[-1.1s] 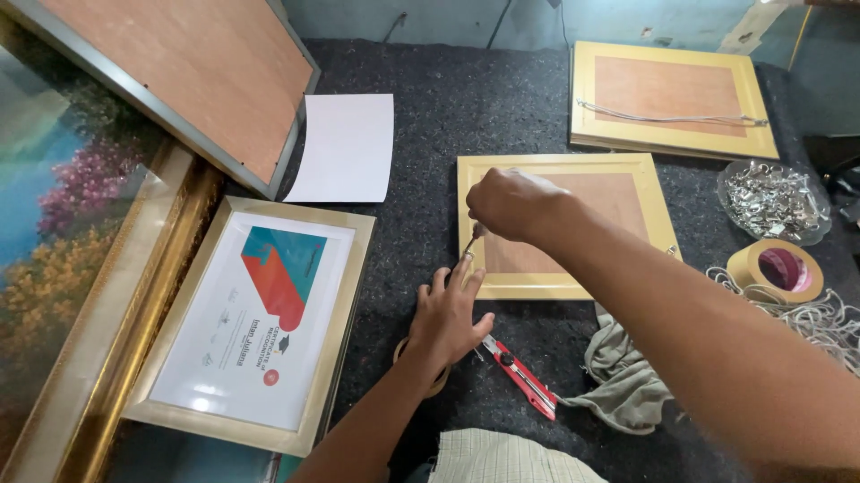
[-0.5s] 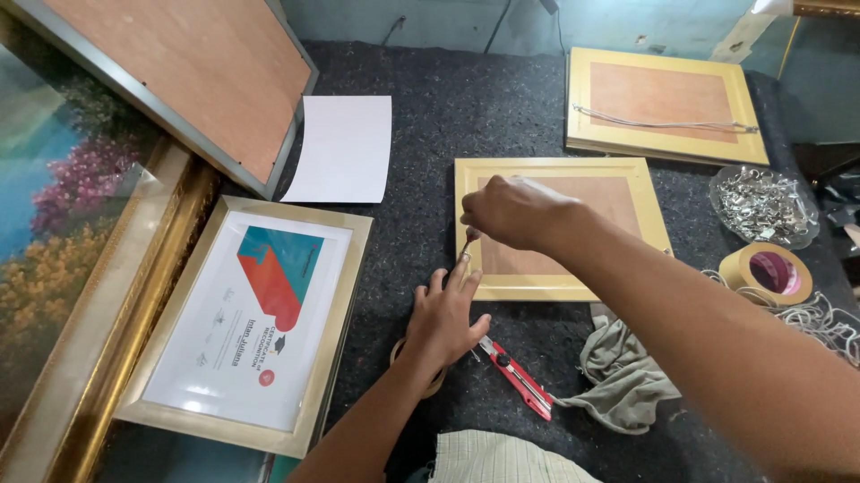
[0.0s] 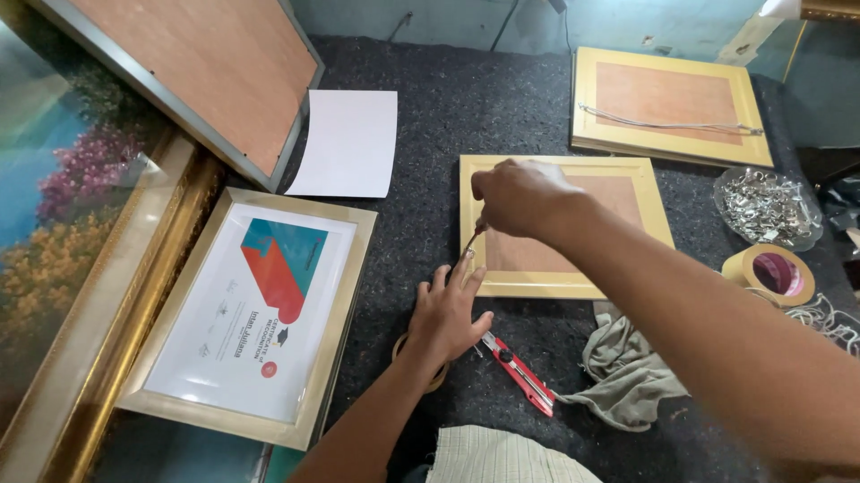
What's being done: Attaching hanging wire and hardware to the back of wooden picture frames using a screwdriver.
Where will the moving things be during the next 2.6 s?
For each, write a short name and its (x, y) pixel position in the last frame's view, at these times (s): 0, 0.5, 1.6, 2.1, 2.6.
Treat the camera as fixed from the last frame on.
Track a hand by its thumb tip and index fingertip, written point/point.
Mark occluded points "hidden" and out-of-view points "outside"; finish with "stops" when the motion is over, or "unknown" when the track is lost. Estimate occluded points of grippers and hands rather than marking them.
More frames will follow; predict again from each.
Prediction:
right hand: (480, 225)/(483, 207) (482, 232)/(498, 228) (500, 212)/(491, 224) (479, 227)/(496, 224) (474, 221)/(487, 233)

